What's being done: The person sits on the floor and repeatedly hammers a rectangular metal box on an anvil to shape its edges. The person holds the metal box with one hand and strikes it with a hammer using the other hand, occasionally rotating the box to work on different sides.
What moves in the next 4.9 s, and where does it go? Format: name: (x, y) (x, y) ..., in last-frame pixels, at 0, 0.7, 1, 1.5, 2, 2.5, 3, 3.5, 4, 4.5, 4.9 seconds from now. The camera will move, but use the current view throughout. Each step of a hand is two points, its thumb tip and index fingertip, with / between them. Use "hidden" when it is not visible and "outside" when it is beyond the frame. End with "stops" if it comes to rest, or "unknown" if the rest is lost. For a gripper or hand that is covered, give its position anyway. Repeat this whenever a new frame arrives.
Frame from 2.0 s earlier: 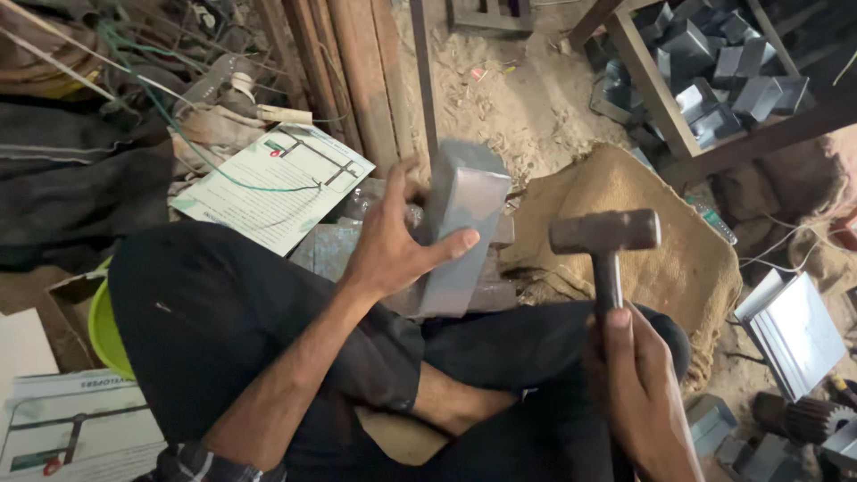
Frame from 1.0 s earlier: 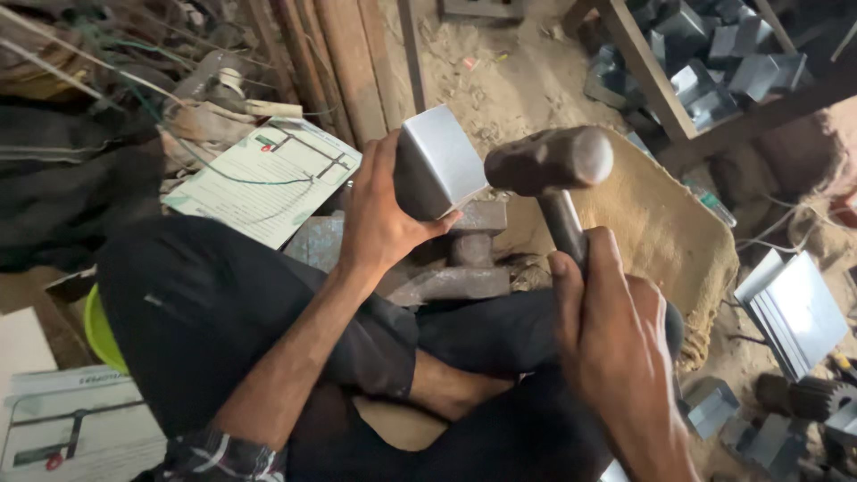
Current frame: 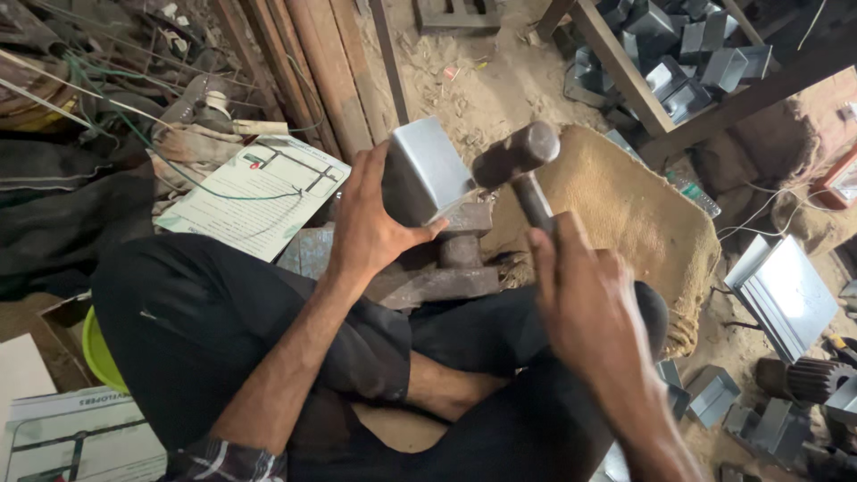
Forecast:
rectangular sheet metal box: (424, 173) (424, 194) (419, 208) (401, 188) (431, 208) (431, 207) (429, 209) (417, 173) (420, 172) stops
steel hammer: (525, 181) (530, 258) (538, 272) (531, 265) (525, 259) (549, 196) (558, 200) (548, 233) (587, 163) (579, 155) (540, 189)
left hand: (444, 224)/(392, 140) (439, 221)/(398, 156) (419, 204)/(391, 163) (420, 203)/(368, 122) (441, 248)/(421, 173) (443, 245)/(421, 175) (442, 246)/(418, 179) (440, 217)/(370, 135) (442, 224)/(381, 141) stops
right hand: (540, 245)/(546, 259) (539, 300)/(527, 324) (543, 298)/(528, 323) (537, 300)/(520, 318) (524, 295)/(518, 312) (534, 265)/(556, 249) (542, 261)/(535, 268) (549, 290)/(576, 236) (594, 261)/(610, 190) (590, 249)/(597, 174) (556, 272)/(545, 199)

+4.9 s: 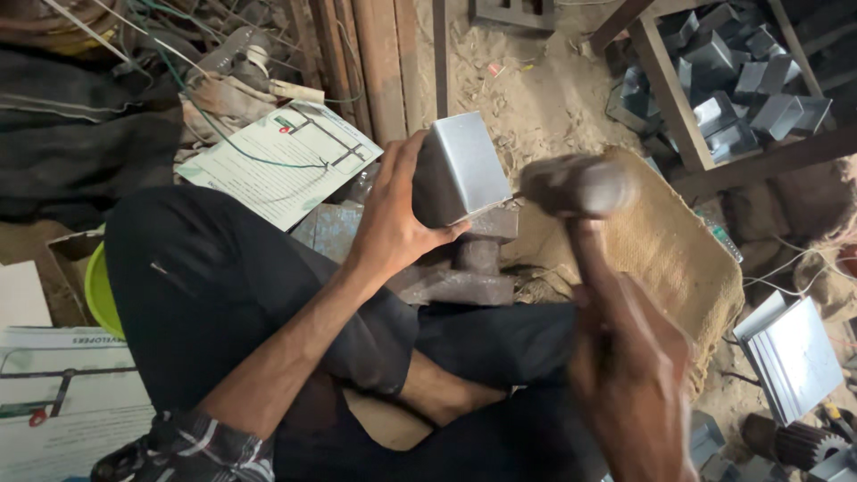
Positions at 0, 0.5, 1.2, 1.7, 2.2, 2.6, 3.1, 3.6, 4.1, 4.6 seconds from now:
rectangular sheet metal box: (459, 170) (458, 174) (458, 176) (460, 178) (463, 179) (462, 180) (458, 253) (455, 257) stops
steel hammer: (583, 212) (620, 208) (542, 229) (552, 213) (647, 204) (655, 226) (592, 224) (530, 188) (544, 182) (509, 198)
left hand: (465, 226)/(424, 131) (464, 228)/(425, 131) (465, 232)/(427, 138) (463, 236)/(429, 139) (466, 235)/(430, 137) (474, 242)/(438, 140) (469, 248)/(415, 202) (464, 252)/(424, 216) stops
right hand: (582, 301)/(587, 224) (604, 303)/(626, 225) (544, 308)/(535, 235) (550, 281)/(563, 212) (620, 277)/(662, 223) (626, 301)/(683, 241) (587, 291)/(612, 232) (537, 245)/(540, 183) (551, 250)/(560, 192) (522, 264)/(522, 192)

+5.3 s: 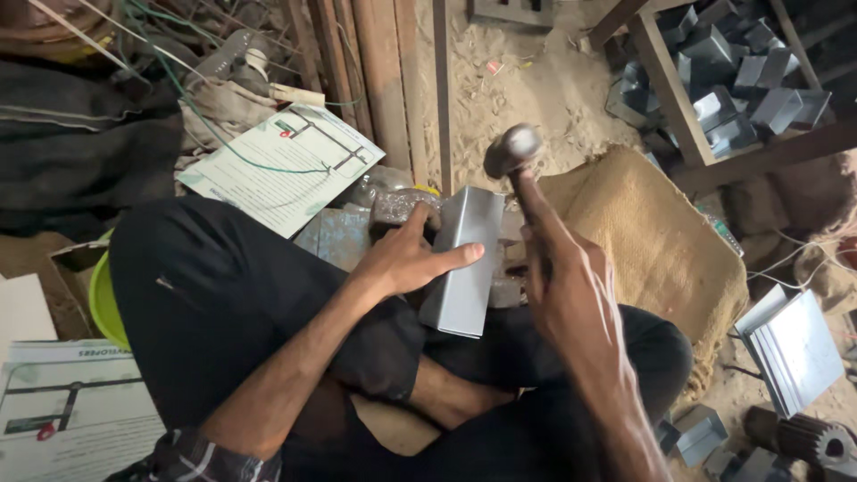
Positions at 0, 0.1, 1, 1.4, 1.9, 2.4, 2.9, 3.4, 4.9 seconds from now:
rectangular sheet metal box: (463, 261) (464, 261) (469, 212) (458, 178) (460, 182) (458, 179) (457, 187) (441, 194) (435, 174)
steel hammer: (517, 171) (543, 159) (589, 249) (591, 235) (576, 212) (582, 210) (537, 270) (492, 262) hidden
left hand: (474, 257)/(428, 220) (475, 256)/(426, 219) (476, 249)/(431, 158) (466, 233)/(422, 143) (467, 235)/(424, 147) (465, 236)/(419, 146) (468, 235)/(415, 144) (455, 229)/(405, 149) (445, 238)/(400, 128)
right hand: (531, 236)/(528, 171) (550, 245)/(560, 173) (593, 323)/(614, 263) (596, 318)/(611, 248) (582, 301)/(591, 224) (580, 307)/(604, 238) (532, 314)/(544, 284) (494, 301)/(503, 283) (487, 191)/(464, 202)

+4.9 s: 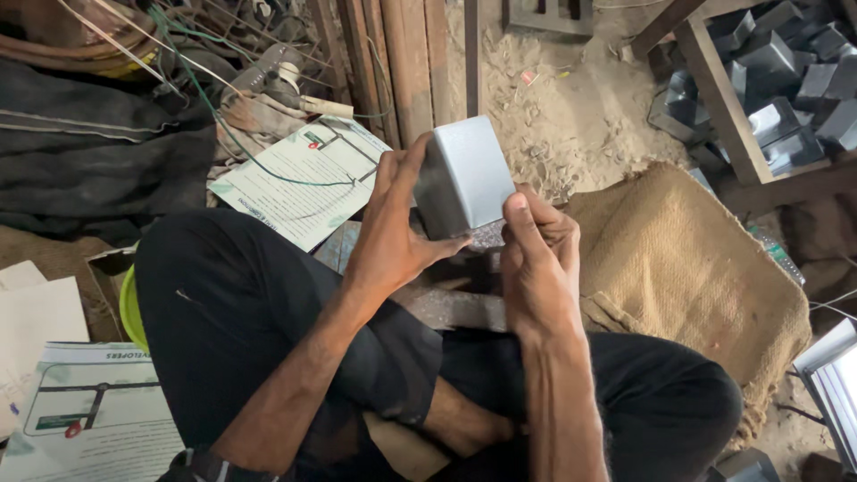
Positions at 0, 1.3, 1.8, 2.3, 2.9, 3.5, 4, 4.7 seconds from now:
rectangular sheet metal box: (462, 178) (459, 172) (451, 180) (458, 190) (460, 196) (460, 189) stops
steel hammer: hidden (518, 274) (518, 274) (530, 273) (542, 271) (650, 180) (540, 236) (623, 235)
left hand: (470, 244)/(428, 131) (476, 237)/(420, 130) (473, 236)/(412, 137) (471, 249)/(473, 168) stops
right hand: (515, 196)/(491, 207) (535, 189)/(513, 209) (499, 183)/(489, 202) (504, 194)/(482, 191) (536, 302)/(595, 277) (641, 247)/(680, 229) (553, 293)/(586, 278) (589, 290)/(633, 277)

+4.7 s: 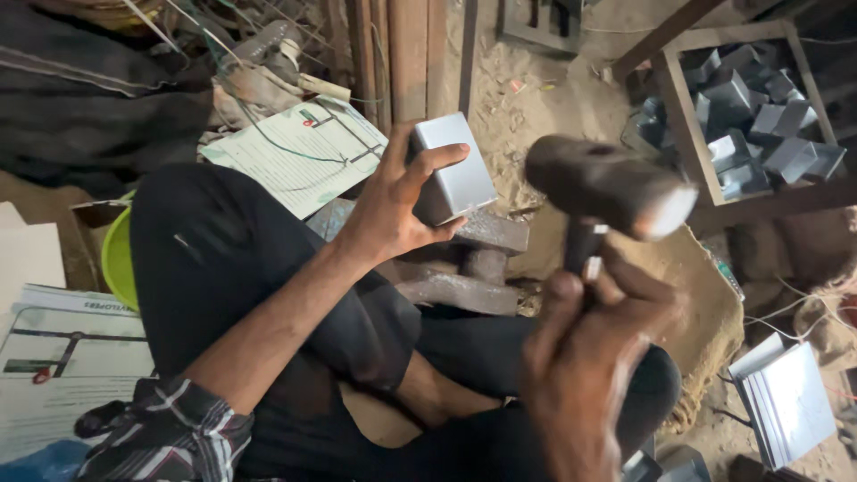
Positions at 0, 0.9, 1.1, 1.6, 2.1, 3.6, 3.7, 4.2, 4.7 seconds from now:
rectangular sheet metal box: (450, 170) (444, 170) (448, 172) (449, 173) (445, 172) (450, 271) (449, 272) (457, 256) (463, 173)
steel hammer: (597, 217) (522, 221) (530, 234) (518, 237) (553, 250) (553, 195) (542, 197) (573, 225) (565, 242)
left hand: (459, 227)/(463, 151) (460, 223)/(461, 147) (461, 225)/(463, 150) (464, 229)/(463, 150) (465, 226)/(419, 117) (470, 246)/(414, 177) (469, 246)/(415, 177) (471, 246)/(425, 163) (485, 216)/(435, 117)
right hand: (562, 266)/(604, 258) (509, 274)/(540, 259) (505, 273)/(542, 256) (503, 280)/(537, 266) (536, 298)/(564, 281) (548, 242)/(565, 222) (532, 242)/(553, 226) (569, 272)/(596, 243) (560, 290)/(586, 269)

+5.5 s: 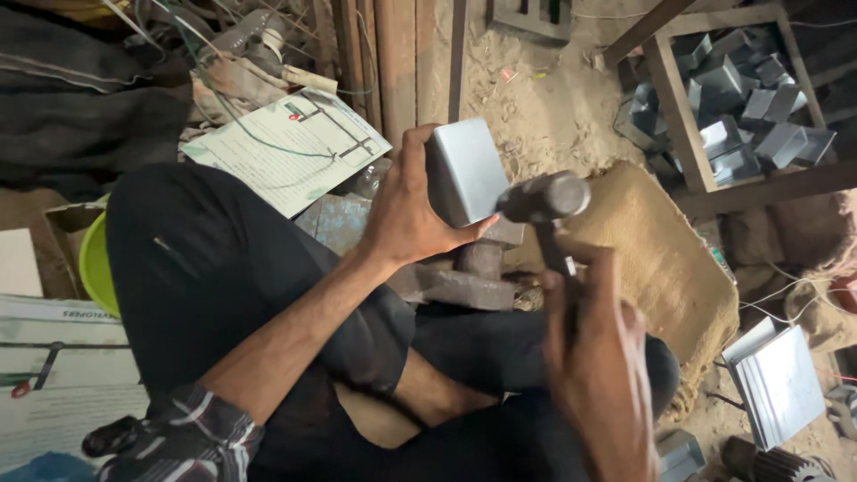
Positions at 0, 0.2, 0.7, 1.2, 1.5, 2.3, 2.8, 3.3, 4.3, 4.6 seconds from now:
rectangular sheet metal box: (465, 173) (469, 174) (468, 174) (469, 178) (470, 176) (470, 176) (471, 181) (473, 179) (486, 225) (464, 232)
steel hammer: (548, 224) (593, 222) (544, 239) (573, 257) (592, 237) (562, 216) (606, 213) (586, 233) (524, 247) (525, 249)
left hand: (494, 220)/(440, 128) (495, 217)/(441, 127) (494, 221)/(443, 128) (496, 225)/(445, 130) (494, 222)/(445, 130) (492, 224)/(444, 129) (492, 228)/(446, 131) (485, 231)/(436, 129) (484, 282)/(468, 169) (450, 228)/(463, 194)
right hand: (552, 278)/(573, 244) (581, 279)/(615, 255) (535, 285)/(565, 262) (535, 315)/(562, 285) (579, 299)/(618, 271) (555, 275)/(584, 248) (581, 269)/(614, 252) (573, 283)/(596, 261) (511, 279)/(560, 263) (514, 278)/(565, 264)

